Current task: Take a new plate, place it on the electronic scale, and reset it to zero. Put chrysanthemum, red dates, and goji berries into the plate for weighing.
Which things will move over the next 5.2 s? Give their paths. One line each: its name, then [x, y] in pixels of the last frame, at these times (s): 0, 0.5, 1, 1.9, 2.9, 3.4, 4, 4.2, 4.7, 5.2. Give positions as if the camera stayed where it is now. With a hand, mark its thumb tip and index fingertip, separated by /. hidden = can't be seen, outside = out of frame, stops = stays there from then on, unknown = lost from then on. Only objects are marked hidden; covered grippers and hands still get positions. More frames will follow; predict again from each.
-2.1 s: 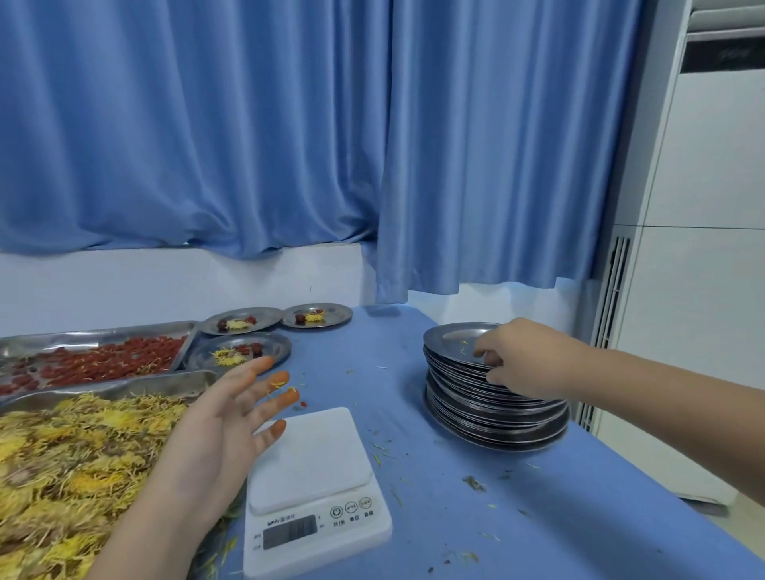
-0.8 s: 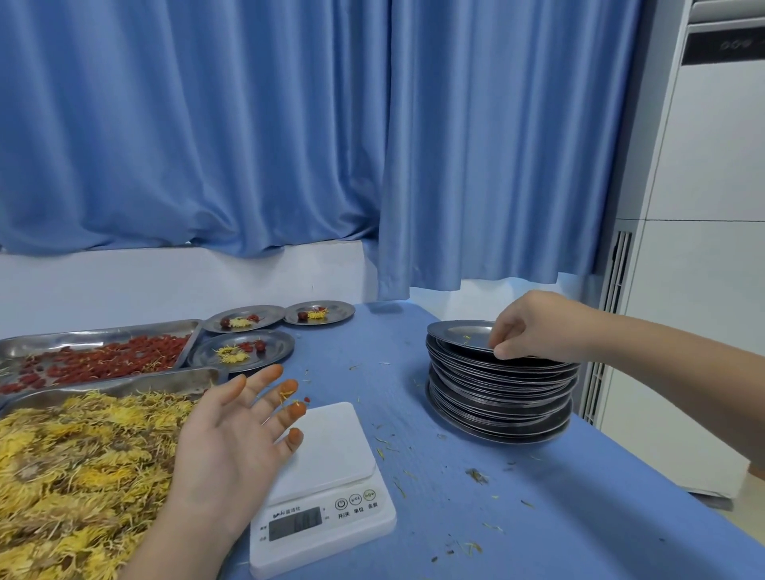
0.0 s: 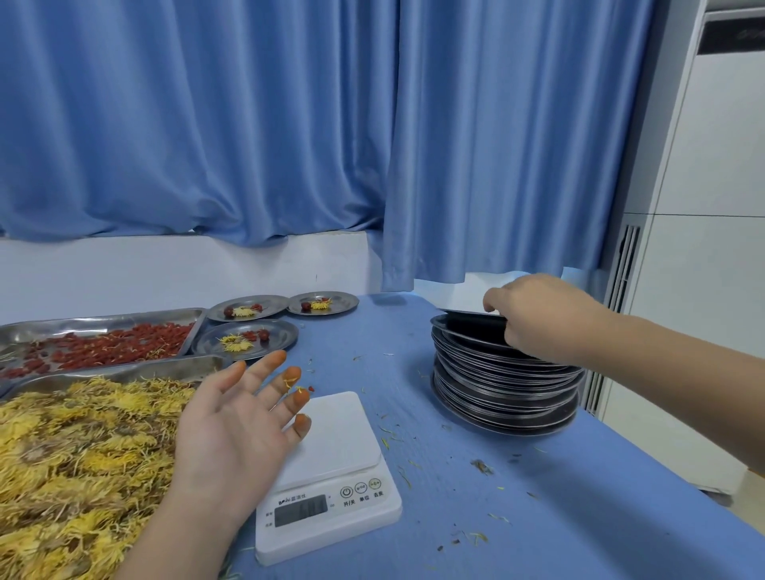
round metal plate: [502, 321] [460, 301] [317, 396] [323, 413] stops
left hand: [252, 358]/[291, 354] [239, 365]/[271, 354] [148, 373]/[182, 359] [148, 375]/[189, 362] [192, 362]/[213, 358] [247, 359]/[246, 340] [45, 338]/[47, 353] [30, 376]/[41, 374] [28, 404]/[56, 381] [80, 347]/[85, 342]
right hand: [512, 312]/[489, 305] [502, 321]/[507, 326] [382, 427]/[383, 436] [379, 478]/[387, 480] [371, 536]/[378, 487] [366, 497]/[382, 493] [316, 417]/[355, 451] [319, 430]/[360, 460] [319, 430]/[361, 455] [326, 427]/[368, 454]

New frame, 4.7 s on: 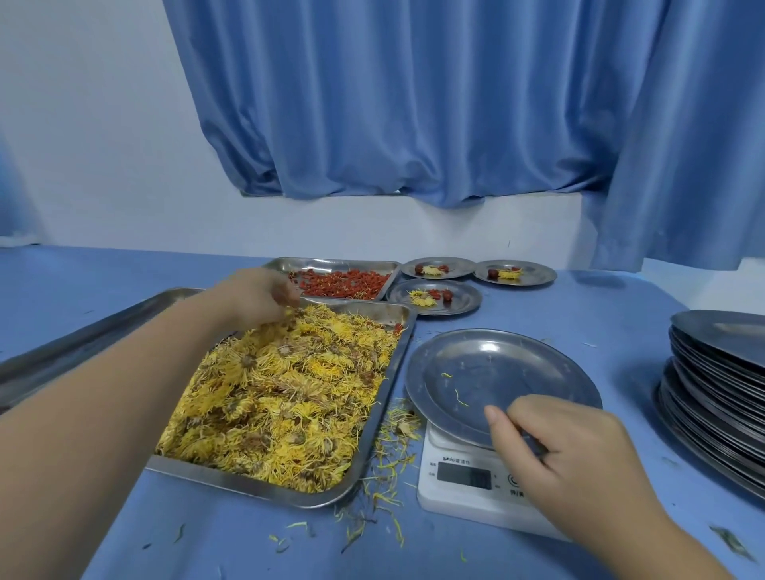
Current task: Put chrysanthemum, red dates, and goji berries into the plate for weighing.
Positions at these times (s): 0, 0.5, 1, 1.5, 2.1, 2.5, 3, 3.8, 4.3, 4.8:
yellow dried chrysanthemum: hidden [298, 314] [382, 335] [486, 382] stops
dried red date: hidden hidden hidden hidden hidden hidden hidden hidden [331, 323] [444, 364]
left hand: [283, 313]/[299, 301] [314, 278]/[317, 275] [400, 308]/[401, 307] [513, 333]/[501, 353] [434, 319]/[442, 327] [270, 271]/[276, 280] [201, 328]/[219, 321] [206, 333]/[207, 328] [335, 307]/[347, 306] [464, 350]/[458, 356]
right hand: [497, 405]/[545, 451] [506, 405]/[554, 454] [534, 386]/[583, 439] [587, 358]/[641, 417] [506, 408]/[541, 458] [339, 395]/[329, 388] [345, 394]/[336, 386] [346, 385]/[338, 389] [492, 345]/[479, 338] [558, 329]/[552, 321]

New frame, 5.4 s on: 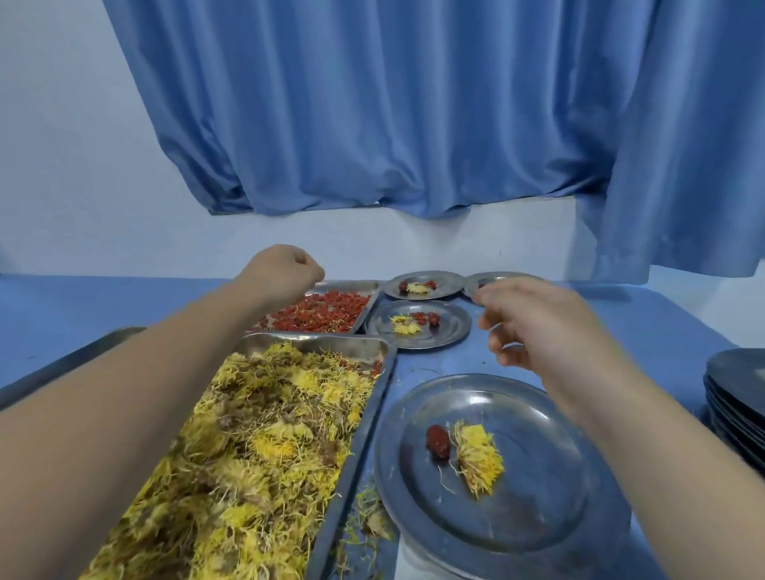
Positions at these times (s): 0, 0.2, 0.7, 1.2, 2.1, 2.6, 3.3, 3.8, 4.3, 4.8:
pinch of red goji berries: hidden hidden hidden hidden [338, 302] [455, 350] [519, 431] [509, 429] [519, 444] [519, 444]
left hand: [318, 271]/[317, 283] [327, 292]/[319, 305] [329, 337]/[332, 343] [333, 327]/[350, 332] [331, 309]/[341, 302] [451, 344]/[466, 336] [506, 395]/[549, 399] [502, 376]/[524, 384] [485, 387]/[515, 382] [504, 379]/[518, 365]
right hand: [479, 294]/[474, 303] [484, 329]/[479, 342] [493, 331]/[482, 333] [498, 333]/[485, 332] [503, 320]/[494, 330] [535, 285]/[524, 292] [550, 269]/[539, 279] [607, 323]/[601, 348] [624, 487]/[621, 506] [628, 479]/[624, 500]

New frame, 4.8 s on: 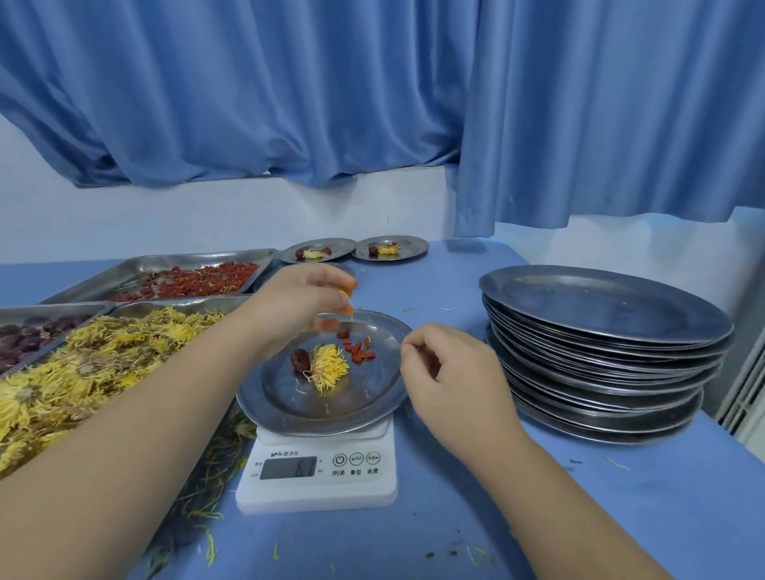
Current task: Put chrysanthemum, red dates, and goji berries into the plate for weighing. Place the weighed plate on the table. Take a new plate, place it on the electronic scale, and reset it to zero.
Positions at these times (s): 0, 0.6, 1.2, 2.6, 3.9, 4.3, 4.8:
round metal plate: [326, 372] [331, 371] [360, 317] [390, 281] stops
round metal plate: [604, 305] [604, 305] [604, 305] [604, 305] [585, 288] [521, 247] [337, 363]
yellow dried chrysanthemum: [327, 367] [326, 368] [352, 315] [388, 282] stops
dried red date: [301, 360] [299, 361] [332, 307] [375, 278] stops
pinch of red goji berries: [357, 348] [353, 350] [377, 307] [409, 280] stops
left hand: [345, 302]/[356, 290] [232, 299]/[238, 280] [166, 302]/[196, 287] [209, 309]/[257, 288] [225, 317]/[261, 302] [224, 320]/[256, 304] [148, 318]/[175, 302]
right hand: [408, 348]/[404, 362] [406, 371]/[417, 378] [422, 333]/[433, 330] [382, 295]/[398, 286] [567, 282]/[547, 286] [509, 281]/[506, 281] [408, 409]/[381, 420]

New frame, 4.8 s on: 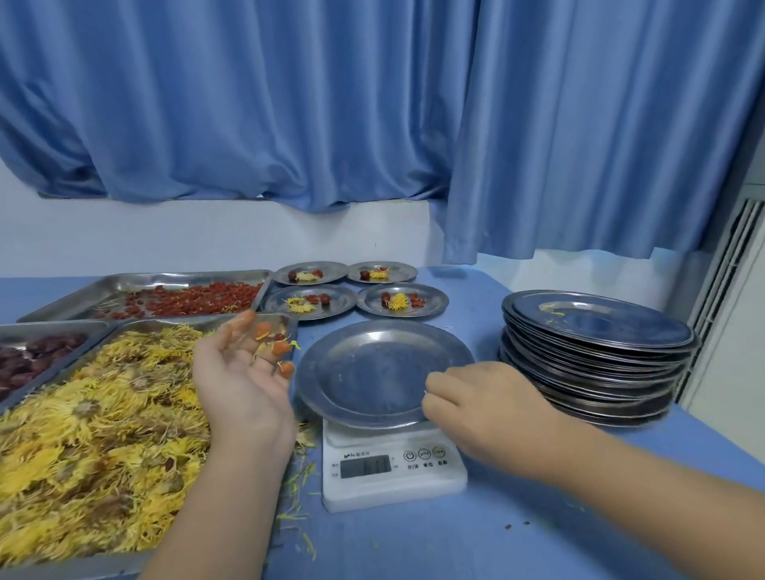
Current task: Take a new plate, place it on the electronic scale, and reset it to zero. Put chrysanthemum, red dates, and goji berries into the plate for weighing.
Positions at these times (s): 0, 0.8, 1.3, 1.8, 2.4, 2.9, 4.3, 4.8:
yellow dried chrysanthemum: hidden hidden hidden hidden hidden hidden [236, 344] [378, 359]
left hand: [232, 327]/[257, 312] [247, 328]/[271, 315] [252, 326]/[275, 318] [254, 326]/[276, 319] [298, 320]/[312, 307] [343, 323]/[346, 312] [216, 337]/[221, 356] [377, 343]/[363, 342]
right hand: [468, 406]/[453, 415] [478, 407]/[464, 406] [449, 479]/[442, 460] [440, 487]/[444, 465] [447, 426]/[483, 440] [398, 425]/[443, 429] [419, 391]/[463, 411] [427, 375]/[473, 396]

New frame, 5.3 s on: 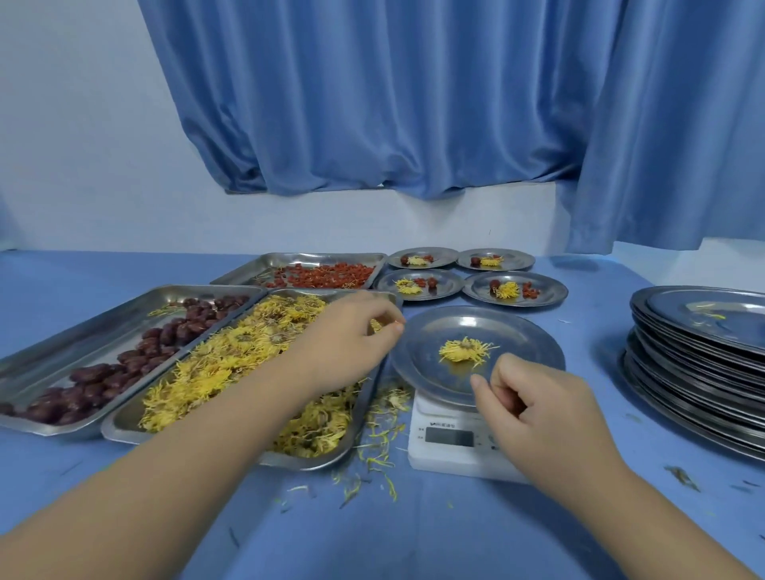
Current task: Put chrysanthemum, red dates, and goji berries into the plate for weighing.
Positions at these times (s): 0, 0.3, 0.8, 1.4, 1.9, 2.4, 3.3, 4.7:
dried red date: hidden hidden hidden [179, 320] [392, 322] [433, 357] [438, 350] [438, 350]
left hand: [400, 322]/[406, 326] [255, 281]/[264, 287] [176, 342]/[191, 342] [195, 288]/[205, 288] [401, 306]/[412, 300] [451, 346]/[452, 331] [355, 269]/[361, 275] [342, 266]/[351, 274]
right hand: [476, 381]/[522, 411] [345, 373]/[370, 393] [330, 395]/[349, 409] [348, 381]/[366, 400] [553, 293]/[554, 313] [527, 290]/[528, 310] [484, 260]/[479, 265] [492, 268]/[490, 270]

